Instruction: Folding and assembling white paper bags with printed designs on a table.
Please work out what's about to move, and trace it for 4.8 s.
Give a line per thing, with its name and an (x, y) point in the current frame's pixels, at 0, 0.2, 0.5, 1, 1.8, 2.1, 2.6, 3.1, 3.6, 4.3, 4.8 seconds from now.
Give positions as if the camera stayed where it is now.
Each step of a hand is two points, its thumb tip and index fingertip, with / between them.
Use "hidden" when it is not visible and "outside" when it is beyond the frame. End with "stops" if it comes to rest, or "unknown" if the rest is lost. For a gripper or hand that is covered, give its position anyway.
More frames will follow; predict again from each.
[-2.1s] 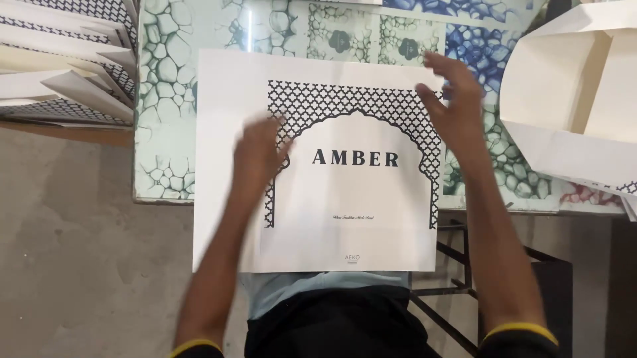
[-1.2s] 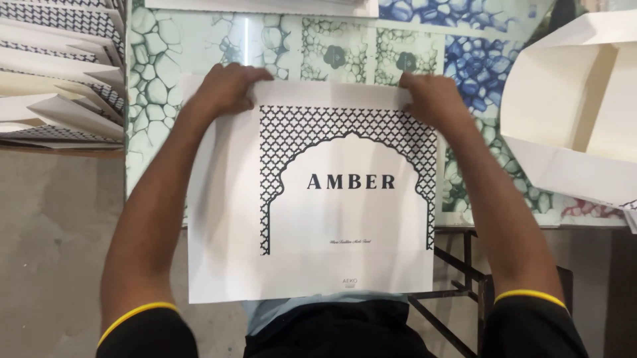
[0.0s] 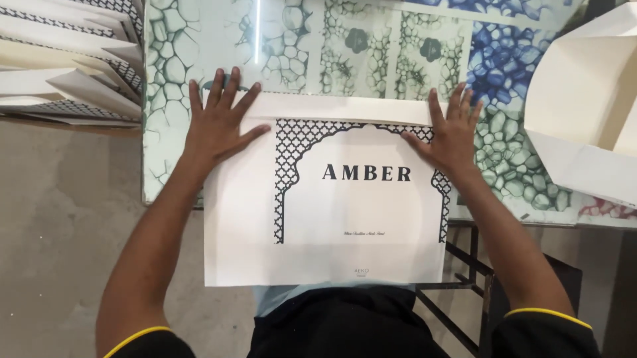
white paper bag printed AMBER: (324, 189) (324, 191) (327, 190) (344, 202) (554, 193) (382, 96) (406, 81) (486, 167) (560, 134) (536, 175) (502, 179)
left hand: (268, 129)/(259, 86) (267, 130)/(256, 84) (269, 104)/(269, 85) (334, 98)/(328, 94) (433, 118)/(412, 86) (349, 218)/(372, 169) (366, 213)/(380, 176) (474, 332)/(520, 294) (411, 229)/(477, 182) (326, 267)/(292, 258) (335, 269)/(315, 239)
right hand: (402, 138)/(430, 92) (415, 133)/(436, 97) (459, 90)/(461, 99) (520, 153)/(498, 107) (580, 230)/(628, 232) (361, 276)/(394, 211) (358, 222)/(402, 192) (409, 175)/(587, 250) (379, 190)/(610, 218) (489, 237)/(576, 251) (522, 245)/(594, 201)

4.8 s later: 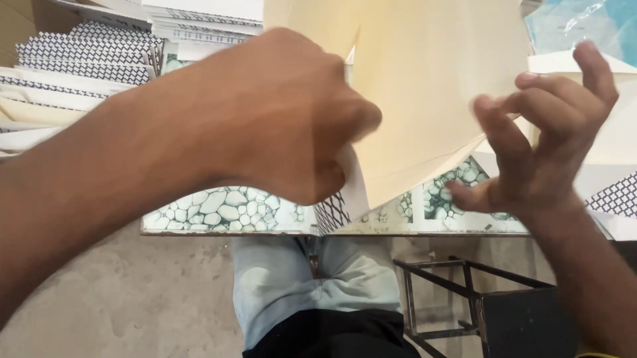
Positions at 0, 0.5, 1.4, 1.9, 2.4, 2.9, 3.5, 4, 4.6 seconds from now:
white paper bag printed AMBER: (413, 104) (369, 115) (408, 90) (447, 119) (407, 120) (273, 95) (396, 93) (362, 98) (357, 101)
left hand: (311, 153)/(297, 138) (313, 92)/(262, 89) (416, 208)/(366, 197) (458, 222)/(405, 167) (584, 226)/(520, 224) (378, 95)/(360, 40) (349, 254)/(376, 127) (313, 178)/(312, 96) (291, 175)/(243, 142)
right hand: (449, 167)/(467, 106) (397, 187)/(422, 120) (466, 189)/(463, 154) (445, 239)/(464, 224) (631, 227)/(629, 222) (427, 102)/(449, 48) (460, 56)/(442, 18) (499, 121)/(474, 87) (375, 181)/(405, 162)

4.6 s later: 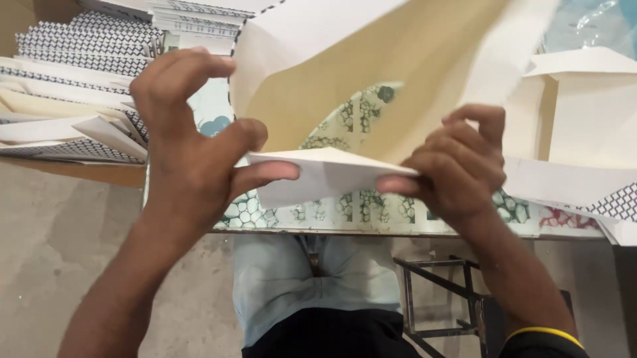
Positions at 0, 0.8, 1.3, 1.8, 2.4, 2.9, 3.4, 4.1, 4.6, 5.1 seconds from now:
white paper bag printed AMBER: (368, 104) (332, 131) (331, 130) (324, 173) (317, 181) (317, 178) (316, 173) (316, 169) (319, 177) (324, 177)
left hand: (299, 180)/(250, 145) (203, 161)/(189, 149) (284, 84)/(221, 64) (272, 59)/(258, 66) (271, 104)/(256, 96) (260, 103)/(243, 79) (280, 117)/(268, 91) (272, 182)/(234, 156) (278, 194)/(242, 160) (299, 207)/(239, 153)
right hand: (383, 186)/(413, 166) (447, 43)/(444, 9) (482, 57)/(481, 48) (388, 73)/(405, 81) (375, 114)/(402, 98) (370, 117)/(394, 93) (367, 115)/(394, 90) (365, 106)/(364, 92) (284, 107)/(302, 116) (290, 81)/(320, 92)

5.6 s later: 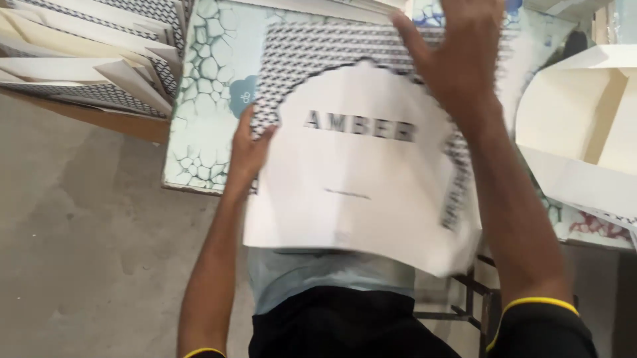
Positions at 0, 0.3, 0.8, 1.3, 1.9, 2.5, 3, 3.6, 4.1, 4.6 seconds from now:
white paper bag printed AMBER: (373, 144) (357, 146) (344, 146) (345, 150) (344, 152) (339, 140) (371, 169) (423, 189) (403, 191) (333, 161)
left hand: (275, 129)/(260, 108) (256, 132)/(242, 108) (273, 118)/(266, 84) (296, 72)/(283, 40) (291, 83)/(275, 46) (274, 78)/(237, 47) (458, 111)/(445, 70) (485, 224)/(456, 200) (417, 147)/(371, 166) (422, 101)/(412, 50)

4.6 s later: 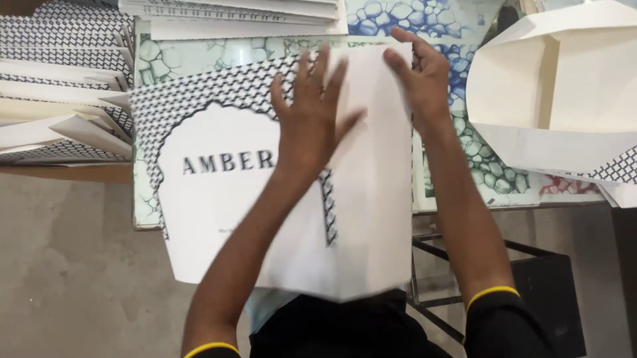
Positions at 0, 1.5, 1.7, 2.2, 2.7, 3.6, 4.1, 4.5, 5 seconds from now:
white paper bag printed AMBER: (284, 174) (291, 149) (296, 151) (319, 132) (318, 133) (319, 143) (314, 138) (317, 139) (325, 145)
left hand: (357, 102)/(332, 57) (196, 146)/(165, 135) (205, 156)/(189, 144) (228, 129)/(227, 135) (256, 135)/(245, 106) (277, 86)/(267, 50) (276, 84)/(257, 45) (285, 182)/(274, 141) (263, 227)/(279, 212)
right hand: (390, 52)/(394, 32) (356, 142)/(398, 112) (353, 161)/(398, 127) (398, 142)/(401, 153) (380, 144)/(393, 113) (339, 97)/(343, 68) (335, 101)/(345, 64) (333, 99)/(345, 62) (409, 66)/(405, 52)

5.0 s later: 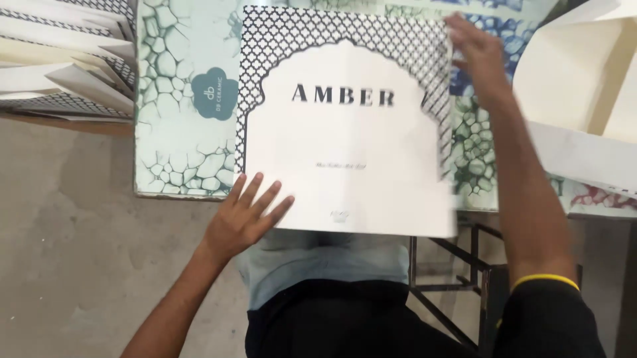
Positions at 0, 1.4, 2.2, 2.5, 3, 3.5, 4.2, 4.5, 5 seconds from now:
white paper bag printed AMBER: (345, 121) (335, 98) (332, 101) (332, 100) (335, 98) (332, 97) (341, 118) stops
left hand: (272, 205)/(291, 191) (348, 168)/(329, 127) (271, 147)/(222, 111) (270, 130)/(257, 92) (277, 60)/(295, 68) (310, 51)/(330, 52) (328, 96)/(325, 95) (326, 63)/(330, 54) (364, 74)/(336, 45)
right hand: (450, 34)/(448, 17) (319, 84)/(335, 29) (330, 162)/(330, 88) (323, 143)/(329, 62) (332, 113)/(340, 31) (327, 159)/(335, 81) (329, 172)/(349, 135) (333, 108)/(341, 43) (359, 48)/(354, 39)

